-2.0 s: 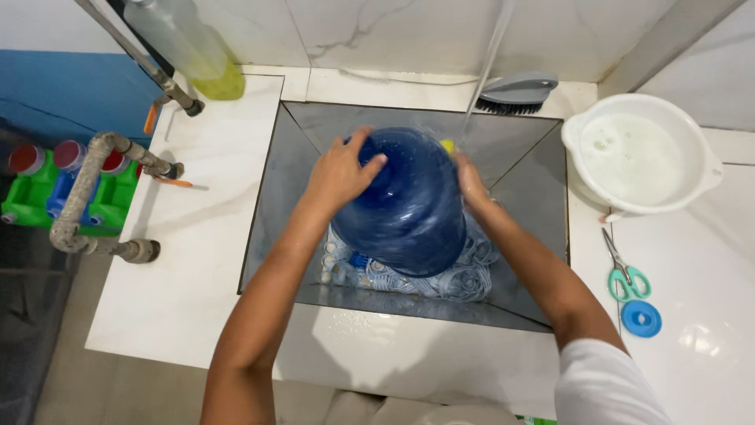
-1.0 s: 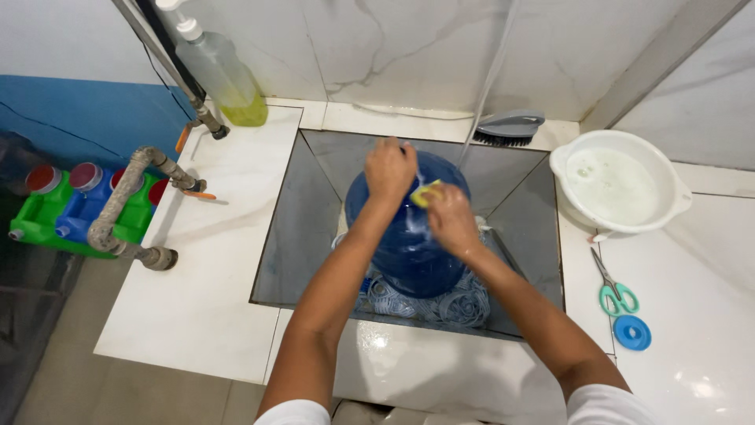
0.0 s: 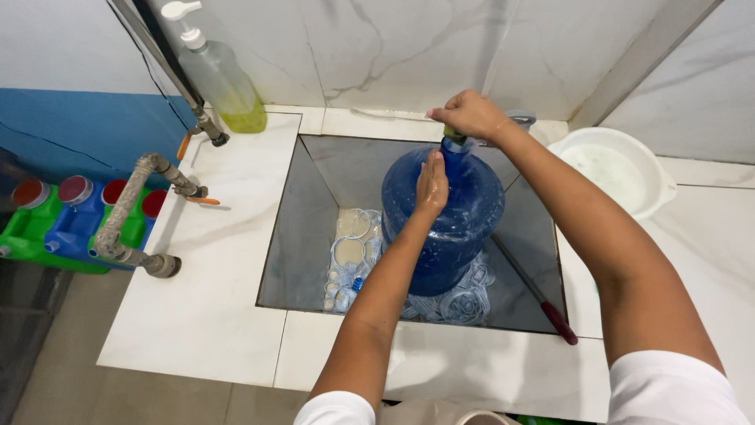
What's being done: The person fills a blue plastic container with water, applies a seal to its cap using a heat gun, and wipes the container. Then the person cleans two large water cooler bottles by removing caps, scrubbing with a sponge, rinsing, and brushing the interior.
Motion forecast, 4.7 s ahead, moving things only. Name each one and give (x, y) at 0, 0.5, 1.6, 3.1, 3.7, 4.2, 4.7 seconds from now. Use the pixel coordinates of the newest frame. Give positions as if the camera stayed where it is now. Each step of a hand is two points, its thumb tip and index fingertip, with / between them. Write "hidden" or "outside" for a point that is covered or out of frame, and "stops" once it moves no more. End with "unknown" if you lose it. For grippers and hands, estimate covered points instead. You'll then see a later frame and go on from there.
large blue water cooler bottle: (442, 218) (441, 218) (442, 216) (437, 220) (426, 184) (407, 140) (407, 158)
yellow sponge: (453, 131) (479, 126) (616, 182) stops
left hand: (438, 145)/(439, 138) (439, 151)/(440, 142) (467, 160)/(434, 136) (460, 173)/(424, 153) (345, 198)/(339, 203) (291, 196)/(312, 203) (267, 199)/(289, 202)
right hand: (436, 111)/(453, 128) (486, 105)/(492, 111) (446, 147)/(445, 151) (435, 136)/(445, 119) (464, 70)/(513, 44) unknown

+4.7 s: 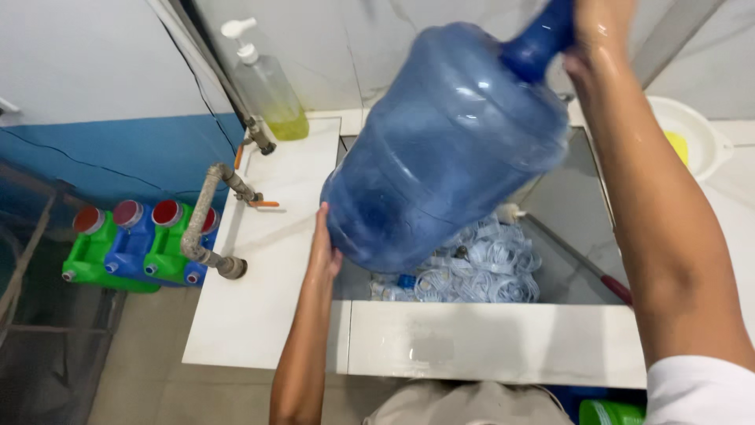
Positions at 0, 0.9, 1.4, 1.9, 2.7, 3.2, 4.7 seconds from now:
large blue water cooler bottle: (446, 148) (479, 156) (474, 210) (458, 206) (396, 254) (426, 231) (469, 213)
left hand: (318, 198)/(334, 201) (345, 153)/(355, 156) (358, 161)/(370, 170) (337, 169)/(354, 178) (320, 242)/(325, 252) (383, 224)/(369, 235) (495, 180)/(495, 155)

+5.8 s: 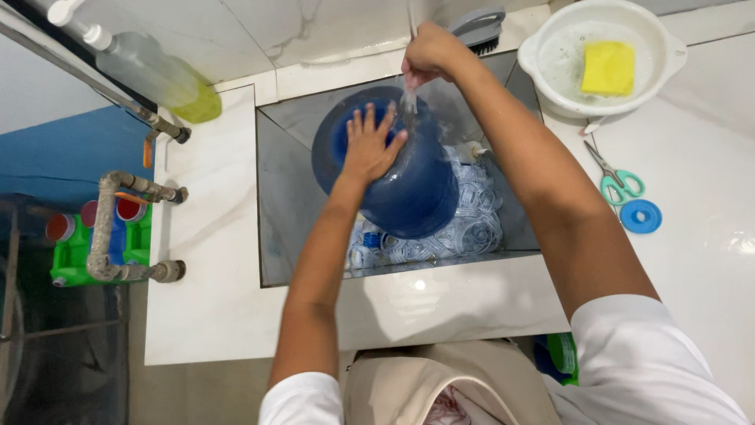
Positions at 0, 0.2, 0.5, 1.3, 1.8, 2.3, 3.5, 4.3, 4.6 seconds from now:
large blue water cooler bottle: (387, 165) (387, 162) (386, 161) (384, 175) (387, 175) (393, 173) (454, 176) (418, 177) (428, 176)
left hand: (403, 133)/(389, 104) (384, 151)/(384, 122) (386, 107)/(352, 108) (394, 144)/(356, 135) (383, 134)/(361, 129) (398, 119)/(380, 116) (208, 148)/(166, 155) (325, 163)/(317, 158) (354, 153)/(363, 147)
right hand: (408, 57)/(403, 68) (400, 53)/(396, 63) (403, 65)/(399, 70) (398, 63)/(395, 71) (391, 55)/(387, 66) (394, 51)/(390, 63) (476, 149)/(479, 117) (432, 153)/(468, 110) (461, 144)/(511, 118)

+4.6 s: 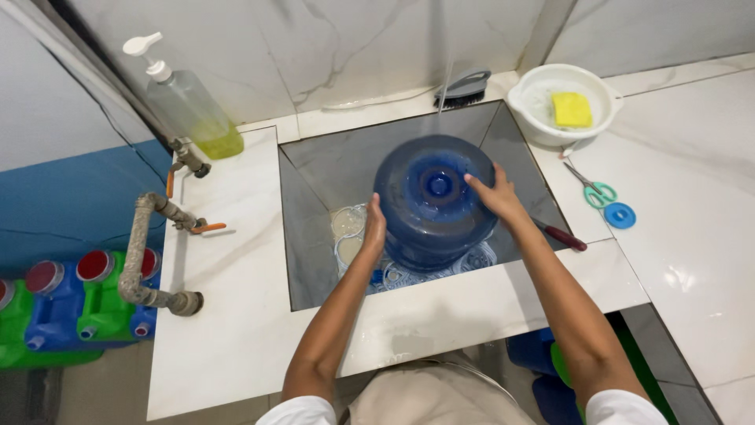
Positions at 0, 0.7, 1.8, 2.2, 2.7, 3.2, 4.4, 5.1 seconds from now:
large blue water cooler bottle: (435, 203) (392, 130) (300, 77) (304, 110) (334, 109) (509, 115) outside outside
left hand: (372, 182)/(372, 182) (303, 186)/(331, 185) (339, 150)/(371, 138) (317, 168)/(350, 154) (347, 179)/(377, 172) (442, 167)/(470, 169) outside outside
right hand: (464, 173)/(497, 155) (438, 153)/(409, 161) (372, 164)/(346, 171) (405, 104)/(375, 117) (490, 104)/(463, 101) (674, 109)/(621, 86) outside outside

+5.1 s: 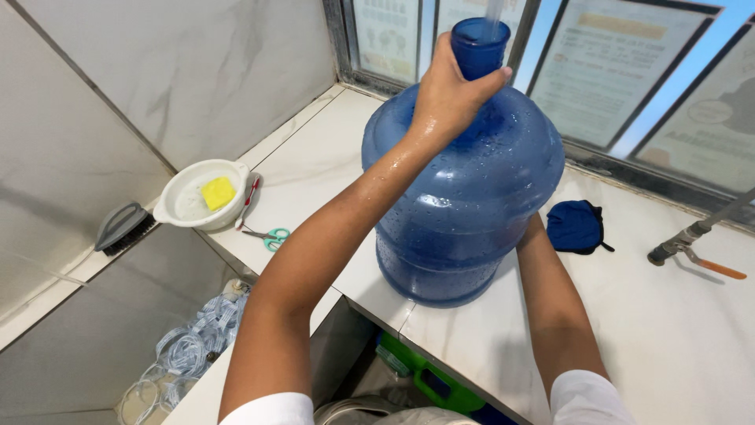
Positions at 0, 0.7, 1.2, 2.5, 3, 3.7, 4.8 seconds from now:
large blue water cooler bottle: (458, 183) (472, 184) (437, 220) stops
round blue bottle cap: (297, 245) (297, 245) hidden (83, 296) (156, 300) (379, 277) hidden
left hand: (505, 72)/(472, 40) (521, 62)/(483, 33) (416, 78)/(413, 80) (85, 284)/(89, 275) (142, 275)/(150, 272) (387, 271)/(374, 245) outside
right hand: (518, 148)/(494, 148) (538, 257)/(524, 271) (387, 305)/(390, 309) (61, 285)/(72, 287) (111, 276)/(122, 277) (464, 362)/(467, 351) outside

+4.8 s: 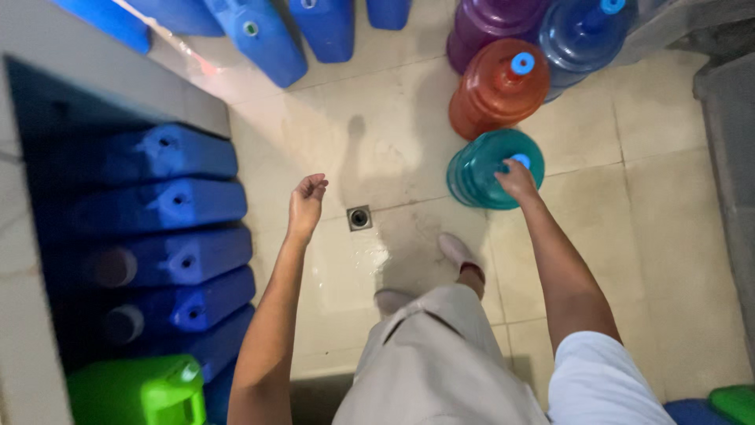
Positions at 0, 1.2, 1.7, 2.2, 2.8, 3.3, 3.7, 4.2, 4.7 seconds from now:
large teal water cooler bottle: (493, 170) (132, 420) outside outside outside outside outside outside outside
round blue bottle cap: (520, 162) outside hidden outside outside outside outside outside outside
left hand: (323, 182)/(326, 173) outside unknown
right hand: (485, 170)/(496, 153) outside/(35, 420) outside outside outside outside outside outside outside

